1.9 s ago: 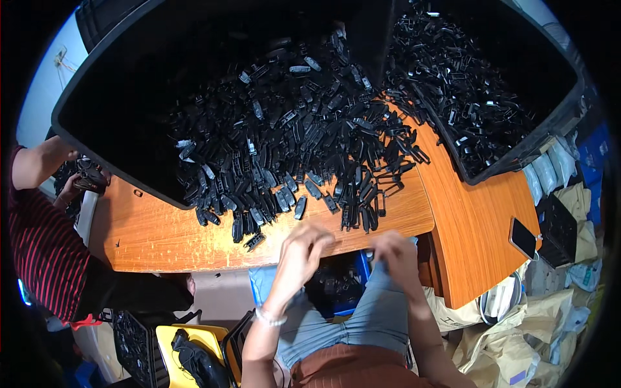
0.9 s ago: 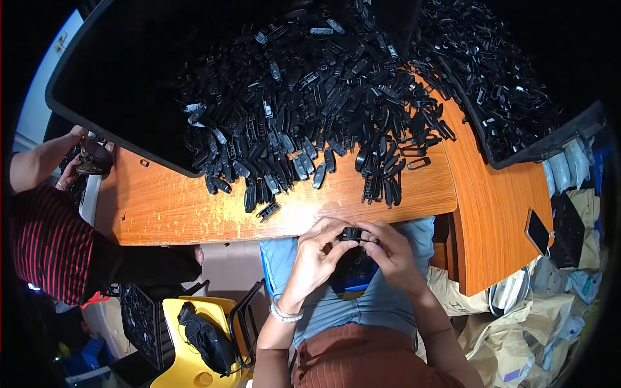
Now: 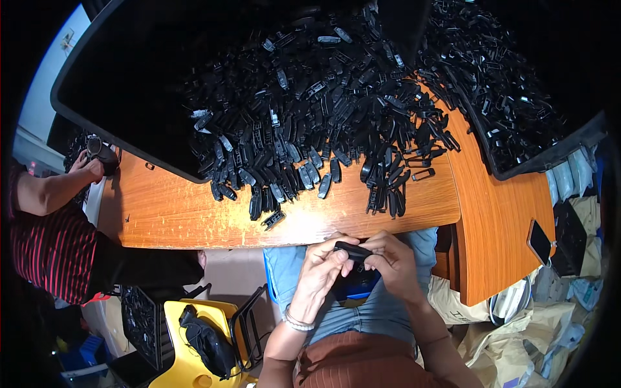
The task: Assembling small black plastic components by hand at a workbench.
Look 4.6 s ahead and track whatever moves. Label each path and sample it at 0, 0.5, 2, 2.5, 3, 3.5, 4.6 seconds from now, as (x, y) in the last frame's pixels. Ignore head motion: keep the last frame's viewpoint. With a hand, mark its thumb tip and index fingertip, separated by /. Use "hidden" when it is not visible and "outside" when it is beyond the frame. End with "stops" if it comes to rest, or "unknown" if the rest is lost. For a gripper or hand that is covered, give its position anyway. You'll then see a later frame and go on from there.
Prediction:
black plastic shell: (324, 186) (319, 185) (357, 238) (360, 256) hidden hidden hidden
black plastic frame clip: (423, 175) (423, 175) (369, 239) (367, 259) hidden hidden hidden
black plastic shell: (336, 170) (336, 170) (336, 170) (336, 170) (339, 187) (341, 205) (355, 254)
black plastic frame clip: hidden hidden hidden hidden hidden (388, 196) (362, 256)
left hand: (343, 251)/(355, 243) (326, 197)/(325, 181) (355, 247)/(358, 233) (357, 261)/(363, 249) (338, 180)/(341, 165) (346, 217)/(342, 194) (350, 258)/(353, 244)
right hand: (366, 260)/(359, 248) (421, 191)/(420, 186) (378, 249)/(370, 231) (372, 267)/(368, 255) (373, 185)/(384, 174) (387, 206)/(389, 182) (363, 264)/(361, 241)

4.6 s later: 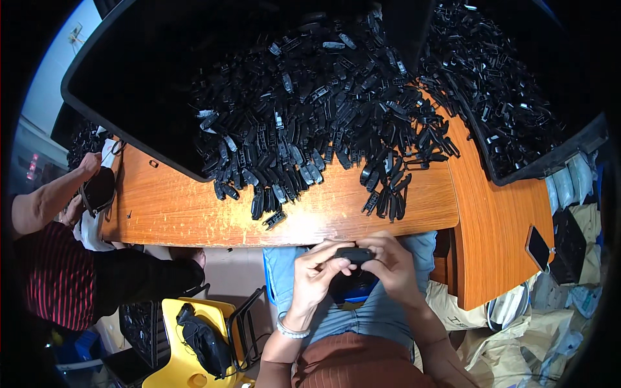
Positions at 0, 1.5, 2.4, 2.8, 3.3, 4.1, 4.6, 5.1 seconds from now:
black plastic shell: (275, 220) (335, 239) (345, 253) hidden hidden hidden hidden hidden
black plastic frame clip: hidden (386, 203) (352, 257) hidden hidden hidden hidden hidden
black plastic shell: (256, 208) (256, 208) (256, 208) (256, 208) (241, 211) (353, 244) (356, 243) (358, 246)
black plastic frame clip: hidden hidden (409, 198) (409, 198) (419, 205) (417, 203) (374, 242) (366, 248)
left hand: (348, 258)/(351, 245) (339, 249)/(333, 234) (341, 257)/(343, 244) (301, 242)/(297, 227) (247, 214)/(242, 213) (353, 254)/(352, 237) (351, 253)/(351, 236) (362, 252)/(358, 234)
right hand: (361, 265)/(359, 241) (393, 207)/(384, 193) (359, 260)/(354, 242) (376, 257)/(370, 255) (419, 208)/(419, 201) (418, 212)/(423, 184) (379, 251)/(370, 229) (370, 259)/(365, 237)

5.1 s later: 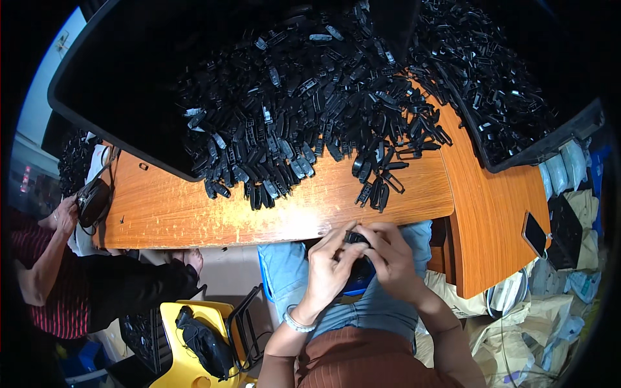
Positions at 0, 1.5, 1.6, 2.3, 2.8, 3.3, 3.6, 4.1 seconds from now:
black plastic shell: hidden hidden (247, 197) (322, 244) (340, 245) hidden hidden hidden
black plastic frame clip: hidden (403, 176) (410, 177) (340, 244) (351, 247) hidden hidden hidden
black plastic shell: hidden hidden hidden (265, 198) (265, 198) (265, 198) (255, 200) (312, 224)
black plastic frame clip: hidden (396, 166) (396, 166) (396, 166) (396, 166) (396, 166) (393, 167) (361, 212)
left hand: (358, 244)/(353, 227) (269, 221)/(266, 208) (254, 206)/(246, 193) (324, 252)/(324, 235) (341, 258)/(342, 242) (339, 268)/(341, 250) (264, 196)/(258, 195) (306, 235)/(308, 217)
right hand: (366, 251)/(360, 229) (406, 184)/(406, 173) (416, 183)/(412, 171) (356, 252)/(341, 231) (355, 256)/(347, 239) (369, 242)/(362, 237) (400, 168)/(401, 160) (366, 218)/(361, 197)

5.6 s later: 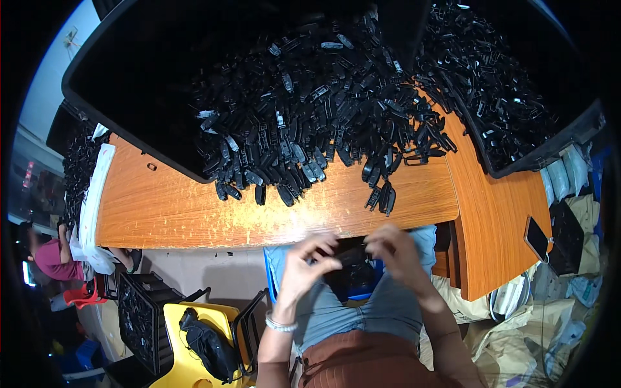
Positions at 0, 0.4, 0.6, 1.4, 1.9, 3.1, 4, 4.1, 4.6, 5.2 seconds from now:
black plastic shell: (285, 195) (280, 195) (284, 208) (350, 239) (353, 243) hidden hidden hidden hidden hidden
black plastic frame clip: hidden hidden (399, 196) (364, 239) (362, 247) hidden hidden hidden hidden hidden
black plastic shell: hidden hidden (292, 189) (292, 189) (292, 189) (289, 196) (349, 250) (350, 249) (355, 246) (362, 251)
black plastic frame clip: hidden hidden hidden (399, 200) (399, 200) (400, 212) (366, 250) (362, 251) (365, 250) (368, 255)
left hand: (329, 249)/(328, 239) (280, 196)/(274, 203) (286, 213)/(285, 209) (347, 249)/(347, 232) (348, 252)/(348, 238) (296, 196)/(286, 202) (349, 261)/(350, 246) (350, 262)/(350, 246) (356, 259)/(355, 244) (352, 252)/(359, 240)
right hand: (370, 248)/(366, 243) (397, 191)/(394, 185) (401, 187)/(399, 181) (377, 243)/(368, 227) (369, 253)/(358, 228) (404, 216)/(407, 206) (370, 257)/(361, 241) (368, 257)/(358, 242) (370, 257)/(362, 239) (380, 258)/(374, 255)

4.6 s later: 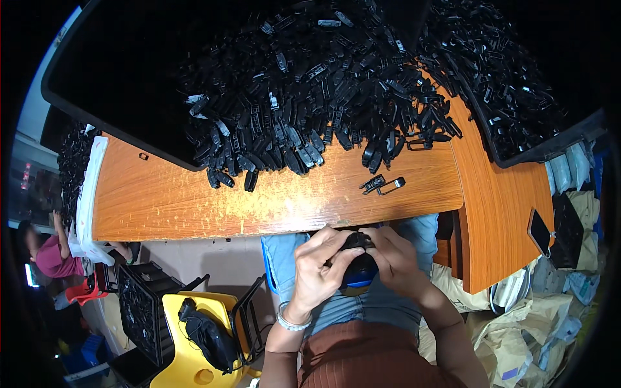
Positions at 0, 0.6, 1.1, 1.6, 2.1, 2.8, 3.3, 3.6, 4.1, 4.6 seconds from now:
black plastic shell: (294, 163) (294, 163) (304, 172) (354, 229) (362, 230) (367, 238) hidden hidden hidden hidden
black plastic frame clip: (391, 185) (391, 185) (395, 191) (372, 231) (374, 233) (375, 241) hidden hidden hidden hidden
black plastic shell: (373, 184) (373, 184) (373, 184) (373, 184) (373, 184) (373, 184) (382, 183) (379, 189) (370, 203) (373, 226)
black plastic frame clip: hidden hidden hidden hidden hidden hidden hidden hidden (400, 190) (391, 228)
left hand: (356, 250)/(355, 235) (351, 242)/(359, 229) (310, 183)/(301, 178) (355, 241)/(352, 223) (362, 240)/(357, 228) (363, 240)/(371, 231) (379, 190)/(373, 179) (380, 196)/(373, 186) (373, 209)/(365, 200) (366, 236)/(365, 220)
right hand: (370, 248)/(361, 229) (381, 248)/(374, 245) (399, 194)/(399, 179) (377, 237)/(367, 219) (379, 241)/(369, 227) (378, 246)/(373, 239) (444, 103)/(444, 94) (411, 113)/(411, 106) (404, 196)/(408, 194) (393, 230)/(386, 217)

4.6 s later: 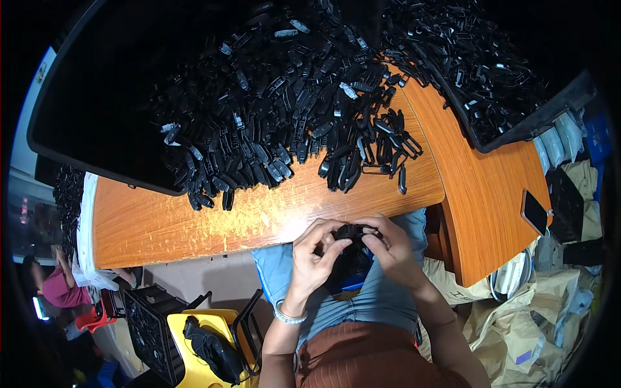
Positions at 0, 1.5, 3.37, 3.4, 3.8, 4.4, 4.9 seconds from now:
black plastic shell: hidden (279, 195) (336, 250) (336, 251) hidden hidden hidden
black plastic frame clip: (375, 170) (371, 179) (342, 252) (343, 254) hidden hidden hidden
black plastic shell: hidden (293, 190) (293, 190) (293, 190) (300, 188) (331, 238) (323, 245)
black plastic frame clip: (402, 179) (402, 179) (402, 179) (402, 179) (408, 176) (351, 237) (339, 245)
left hand: (343, 242)/(340, 227) (276, 199)/(269, 201) (331, 255)/(336, 243) (332, 257)/(337, 245) (296, 199)/(295, 184) (332, 250)/(332, 232) (326, 251)/(326, 237)
right hand: (368, 234)/(359, 222) (376, 184)/(377, 178) (351, 258)/(343, 248) (353, 259)/(346, 249) (408, 182)/(416, 160) (354, 243)/(342, 222) (350, 247)/(337, 232)

